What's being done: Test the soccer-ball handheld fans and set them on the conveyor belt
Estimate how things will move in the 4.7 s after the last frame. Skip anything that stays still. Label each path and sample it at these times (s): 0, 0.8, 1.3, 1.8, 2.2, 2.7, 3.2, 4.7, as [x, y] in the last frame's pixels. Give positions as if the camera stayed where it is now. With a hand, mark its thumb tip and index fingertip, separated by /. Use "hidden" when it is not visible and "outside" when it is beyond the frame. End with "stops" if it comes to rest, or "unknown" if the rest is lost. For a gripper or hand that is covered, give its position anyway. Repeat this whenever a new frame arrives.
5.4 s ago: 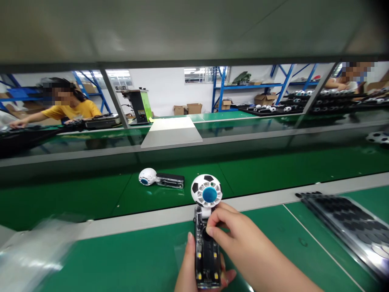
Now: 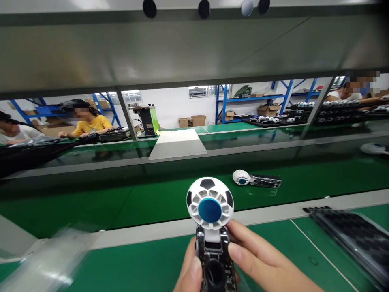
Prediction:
soccer-ball handheld fan: [212, 247] [216, 203] [218, 187] [291, 174] stops
white-headed handheld fan: [255, 179] [262, 179] [269, 191] [234, 254] [197, 253] [201, 252] hidden [204, 248]
right hand: [225, 240]/[207, 215] [264, 180]/[262, 174] [268, 172]/[271, 185] [248, 254]/[239, 235] outside outside [223, 291]/outside [210, 254]/[212, 265]

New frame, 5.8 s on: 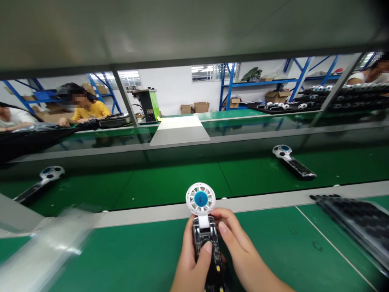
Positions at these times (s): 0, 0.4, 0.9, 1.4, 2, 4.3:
white-headed handheld fan: [205, 234] [208, 240] [216, 183] [209, 187] [209, 186] [282, 170]
left hand: [208, 237]/[193, 215] [204, 230]/[190, 211] [205, 173]/[202, 168] [211, 194]/[197, 175] [211, 195]/[197, 174] unknown
right hand: [221, 218]/[210, 215] [218, 205]/[213, 200] [227, 200]/[217, 191] [218, 211]/[211, 193] [217, 211]/[213, 195] unknown

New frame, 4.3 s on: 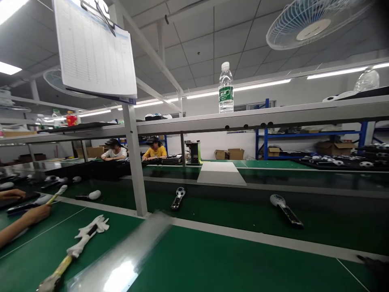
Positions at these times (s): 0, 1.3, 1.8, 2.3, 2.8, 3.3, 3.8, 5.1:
soccer-ball handheld fan: [178, 198] [204, 201] [258, 242] [257, 243] [257, 237] stops

